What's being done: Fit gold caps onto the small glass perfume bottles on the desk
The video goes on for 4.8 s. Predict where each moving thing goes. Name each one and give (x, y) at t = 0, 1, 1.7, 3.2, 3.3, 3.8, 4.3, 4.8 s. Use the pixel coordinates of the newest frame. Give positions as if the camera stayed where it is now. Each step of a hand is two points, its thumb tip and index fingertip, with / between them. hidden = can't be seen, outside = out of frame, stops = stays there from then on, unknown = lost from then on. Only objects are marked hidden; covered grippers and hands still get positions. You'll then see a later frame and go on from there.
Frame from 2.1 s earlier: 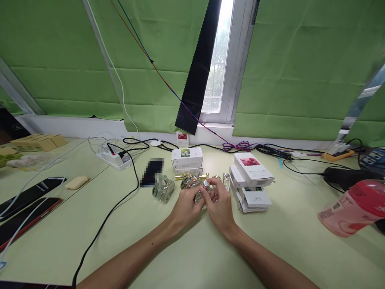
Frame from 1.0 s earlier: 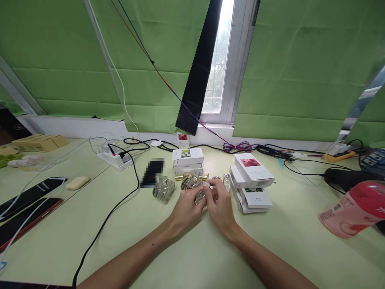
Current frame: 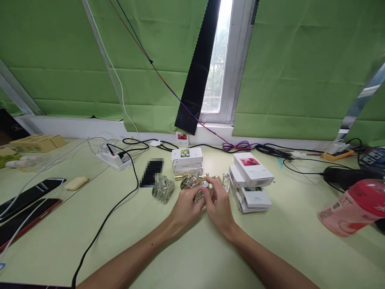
right hand: (205, 187)/(203, 179) (205, 186)/(204, 184) (204, 187)/(205, 184) (203, 188)/(201, 184) (203, 188)/(201, 186) (202, 187)/(204, 187) (202, 187)/(205, 188) (202, 187)/(202, 183)

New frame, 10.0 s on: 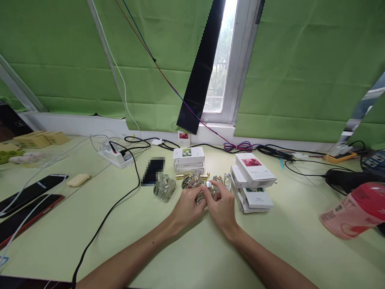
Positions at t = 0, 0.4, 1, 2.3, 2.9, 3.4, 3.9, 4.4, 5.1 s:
right hand: (205, 186)/(207, 183) (204, 187)/(204, 185) (205, 186)/(205, 190) (203, 186)/(206, 190) (207, 184)/(207, 192) (205, 185)/(209, 193) (204, 188)/(205, 186) (204, 187)/(207, 190) (202, 188)/(210, 193)

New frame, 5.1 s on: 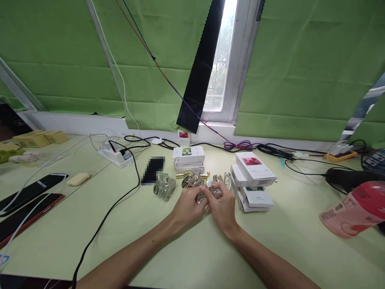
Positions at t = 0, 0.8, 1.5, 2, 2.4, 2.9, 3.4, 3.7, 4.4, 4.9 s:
right hand: (202, 187)/(210, 192) (203, 186)/(208, 190) (204, 187)/(206, 189) (203, 186)/(209, 191) (203, 186)/(212, 192) (203, 186)/(211, 192) (204, 186)/(208, 184) (204, 186)/(207, 190) (203, 186)/(208, 190) (205, 186)/(205, 188)

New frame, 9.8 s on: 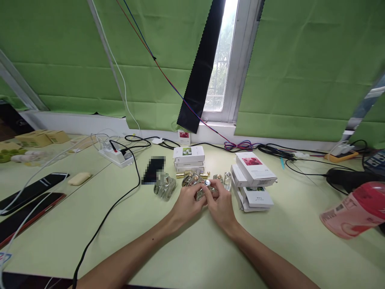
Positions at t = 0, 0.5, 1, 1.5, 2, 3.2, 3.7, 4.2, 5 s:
left hand: (206, 192)/(207, 197) (206, 193)/(205, 199) (207, 195)/(209, 191) (204, 198)/(210, 182) (195, 181)/(198, 173) (196, 183)/(192, 171) (195, 183)/(190, 172) (193, 182)/(188, 170) (191, 181)/(186, 172)
right hand: (204, 186)/(205, 186) (203, 186)/(208, 189) (203, 187)/(206, 183) (205, 191)/(207, 181) (204, 191)/(209, 178) (203, 192)/(209, 177) (203, 192)/(208, 176) (202, 194)/(206, 176) (200, 194)/(203, 175)

